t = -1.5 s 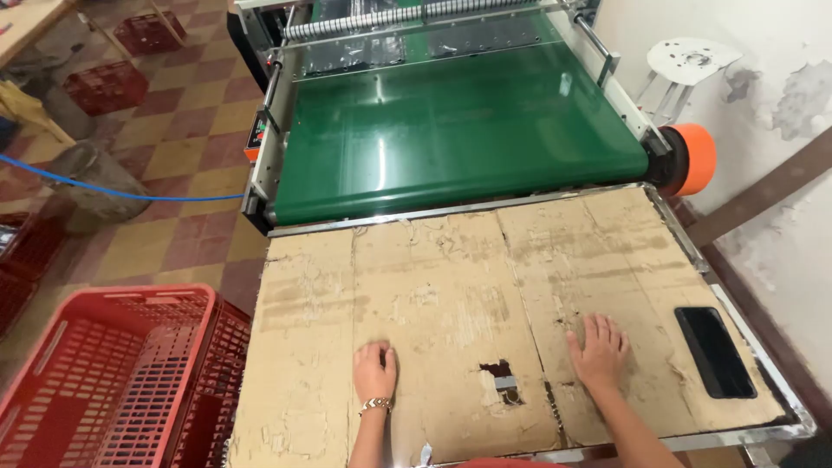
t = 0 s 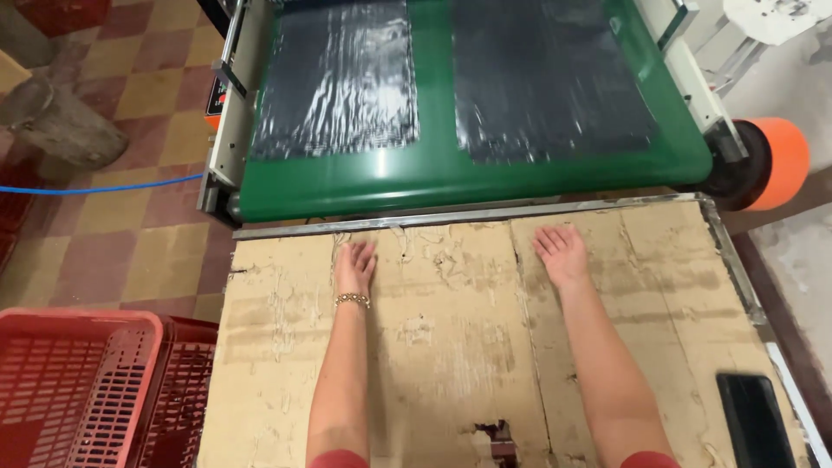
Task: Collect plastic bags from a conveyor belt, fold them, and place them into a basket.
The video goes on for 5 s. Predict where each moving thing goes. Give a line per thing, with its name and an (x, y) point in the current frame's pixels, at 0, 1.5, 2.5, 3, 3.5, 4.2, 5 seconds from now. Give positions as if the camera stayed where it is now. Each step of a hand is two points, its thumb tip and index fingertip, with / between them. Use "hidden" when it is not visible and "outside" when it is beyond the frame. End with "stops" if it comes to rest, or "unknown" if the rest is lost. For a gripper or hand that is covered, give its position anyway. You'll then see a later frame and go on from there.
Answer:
stack of black plastic bags: (338, 81) (264, 335) hidden (344, 333) (346, 311) (334, 383) (377, 450)
left hand: (347, 240)/(354, 241) (354, 450)/(345, 427) outside (290, 318)/(285, 314) (333, 324)/(319, 301) (263, 332)/(270, 329) (269, 414)/(315, 425)
right hand: (569, 222)/(555, 226) (420, 395)/(445, 346) outside (441, 228)/(449, 238) (421, 230)/(448, 215) (462, 398)/(452, 392) (393, 467)/(388, 456)

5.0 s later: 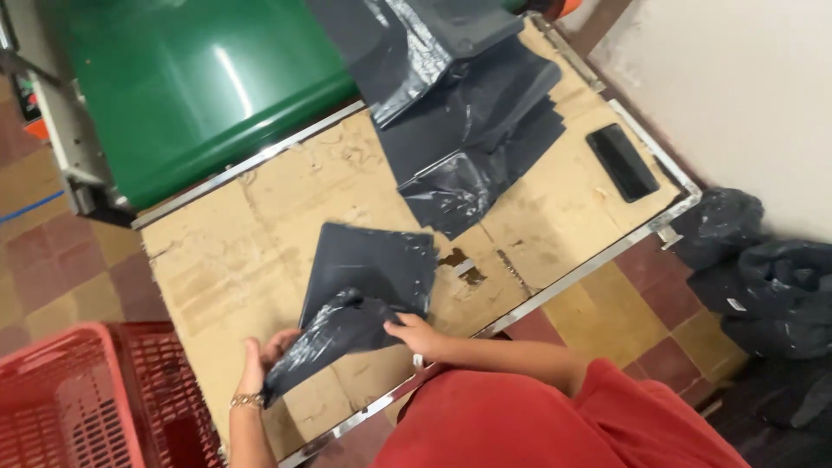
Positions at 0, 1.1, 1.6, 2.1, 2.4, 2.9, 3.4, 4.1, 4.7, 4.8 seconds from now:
stack of black plastic bags: (449, 91) (449, 65) (472, 59) (476, 132) (482, 151) (469, 117) (503, 124) (543, 140) (521, 118) (498, 111)
left hand: (252, 336)/(303, 332) (425, 181)/(412, 198) (421, 161)/(397, 177) (460, 268)/(445, 270) (485, 268)/(458, 247) (518, 219)/(513, 217) (516, 179)/(515, 172) (500, 13)/(494, 13) (558, 196)/(561, 189) (568, 238)/(560, 219)
right hand: (384, 324)/(378, 323) (537, 68)/(538, 73) (560, 57)/(563, 67) (586, 185)/(600, 161) (579, 181)/(595, 149) (602, 167)/(605, 169) (622, 166)/(612, 174) (567, 189)/(582, 194) (547, 234)/(547, 232) (567, 225)/(573, 207)

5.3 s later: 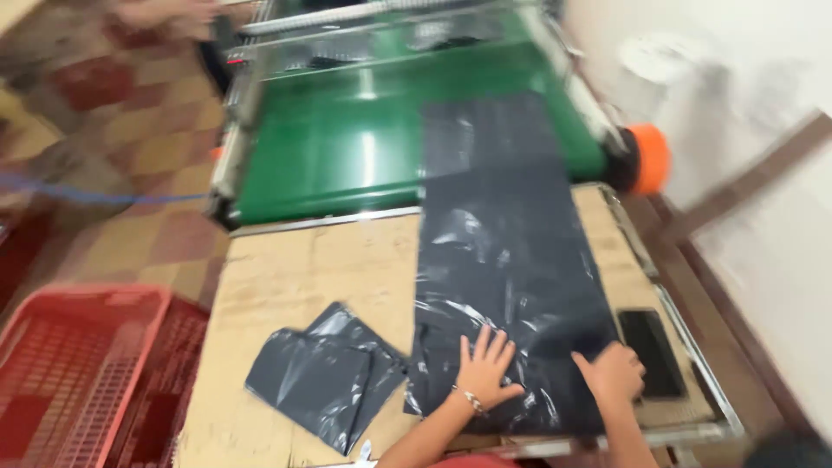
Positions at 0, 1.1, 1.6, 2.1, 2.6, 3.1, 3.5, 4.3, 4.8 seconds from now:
stack of black plastic bags: (504, 260) (497, 253) (506, 304) (512, 298) (486, 275) (487, 272) (498, 266) (503, 272) (497, 267)
left hand: (524, 394)/(511, 344) (444, 405)/(448, 373) (419, 447)/(442, 431) (413, 308)/(424, 295) (411, 320)/(400, 322) (426, 352)/(408, 336) (431, 258)/(401, 247) (435, 232)/(428, 231) (479, 244)/(475, 229)
right hand: (574, 355)/(615, 354) (584, 312)/(605, 284) (642, 403)/(651, 363) (674, 334)/(668, 336) (547, 211)/(554, 211) (542, 236)/(564, 221) (452, 246)/(454, 226) (448, 226)/(460, 217) (497, 240)/(508, 233)

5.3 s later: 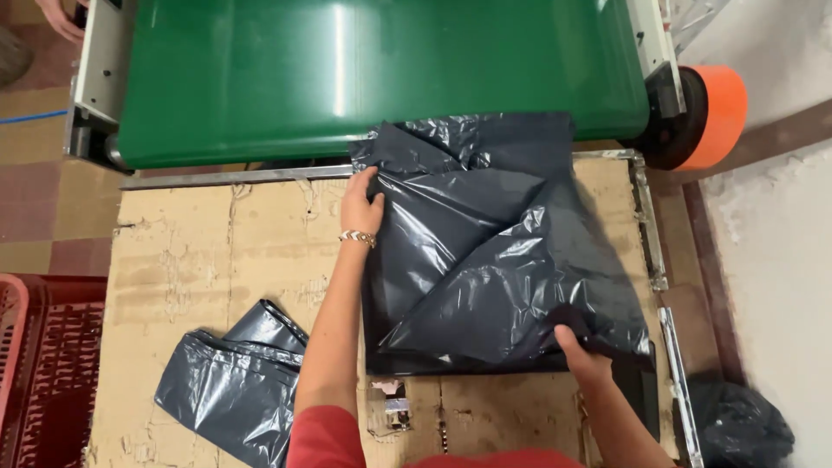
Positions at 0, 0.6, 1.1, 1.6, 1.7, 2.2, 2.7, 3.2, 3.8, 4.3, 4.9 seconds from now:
stack of black plastic bags: (238, 383) (238, 383) (238, 383) (250, 392) (257, 393) (277, 398) (300, 398) (323, 383) outside outside outside
left hand: (380, 195)/(375, 166) (389, 228)/(365, 210) (271, 386)/(247, 374) (177, 388)/(169, 384) (175, 385)/(173, 378) (209, 369)/(204, 367) (215, 379)/(227, 362) (263, 361)/(254, 350) outside outside (298, 362)/(295, 340)
right hand: (558, 326)/(575, 314) (446, 230)/(444, 198) (401, 304)/(396, 293) (282, 401)/(297, 365) (292, 399)/(304, 378) (321, 432)/(330, 435) (316, 456)/(329, 459) (341, 402)/(347, 377) outside (112, 380)/(100, 373) (399, 265)/(424, 239)

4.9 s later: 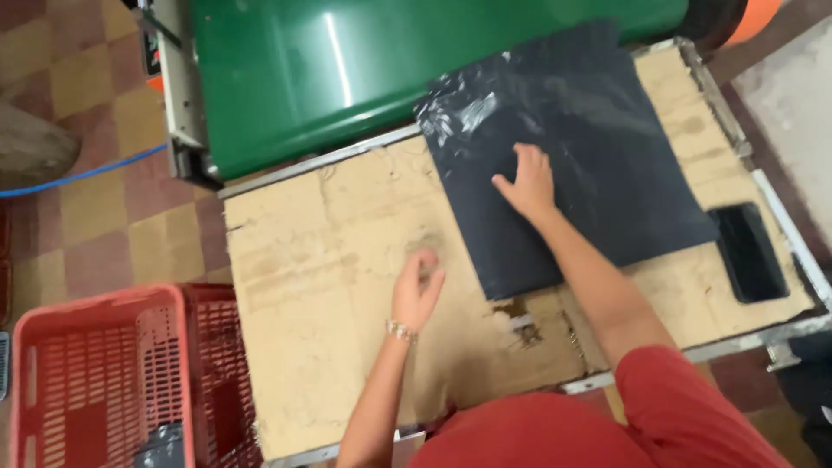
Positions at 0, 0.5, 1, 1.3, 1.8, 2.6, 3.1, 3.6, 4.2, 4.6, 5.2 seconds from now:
stack of black plastic bags: (566, 156) (557, 163) (555, 164) (551, 167) (544, 170) (553, 177) (561, 212) (560, 220) (488, 264) (487, 284) (478, 273)
left hand: (440, 272)/(430, 257) (473, 148)/(457, 152) (503, 175)/(500, 154) (489, 158)/(472, 114) (450, 115)/(416, 106) (552, 208)/(547, 199) (466, 121)/(436, 110) (400, 125)/(382, 136) (287, 382)/(272, 386) (364, 355)/(334, 345) (392, 310)/(363, 293)
right hand: (496, 183)/(514, 151) (504, 158)/(523, 135) (596, 187)/(604, 182) (603, 207)/(620, 193) (578, 201)/(609, 178) (559, 203)/(577, 199) (632, 308)/(621, 294) (729, 275)/(752, 262) (744, 276)/(764, 259) (488, 336)/(486, 307) (667, 304)/(698, 292)

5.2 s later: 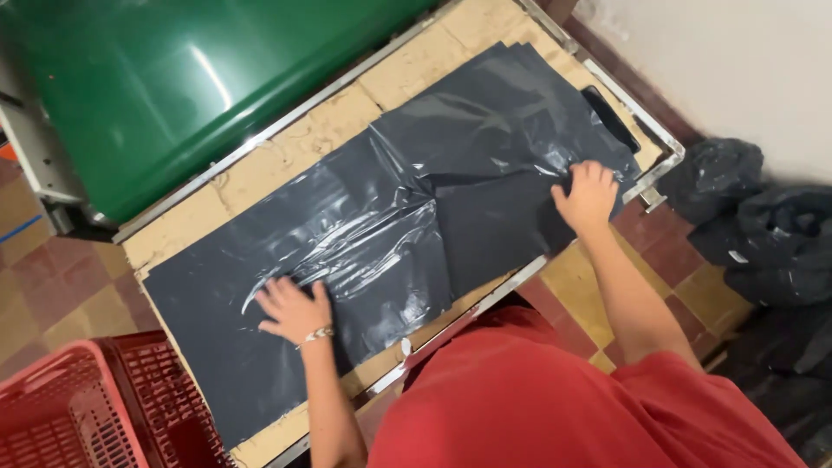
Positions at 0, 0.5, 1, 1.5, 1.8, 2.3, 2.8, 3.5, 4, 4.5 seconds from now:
stack of black plastic bags: (397, 227) (398, 206) (430, 183) (473, 163) (480, 154) (477, 167) (529, 144) (474, 179) (456, 190) (488, 173)
left hand: (321, 284)/(286, 277) (428, 246)/(398, 224) (588, 216)/(596, 183) (579, 154)/(573, 155) (595, 183)/(585, 172) (508, 134)/(499, 134) (528, 137)/(512, 143) (416, 127)/(409, 126) (346, 145)/(342, 142) (462, 132)/(458, 131)
right hand: (554, 190)/(573, 170) (601, 145)/(606, 141) (614, 194)/(627, 190) (608, 206)/(618, 202) (614, 159)/(620, 142) (611, 175)/(622, 171) (668, 181)/(662, 161) (531, 183)/(527, 169) (469, 197)/(468, 190) (601, 140)/(602, 125)

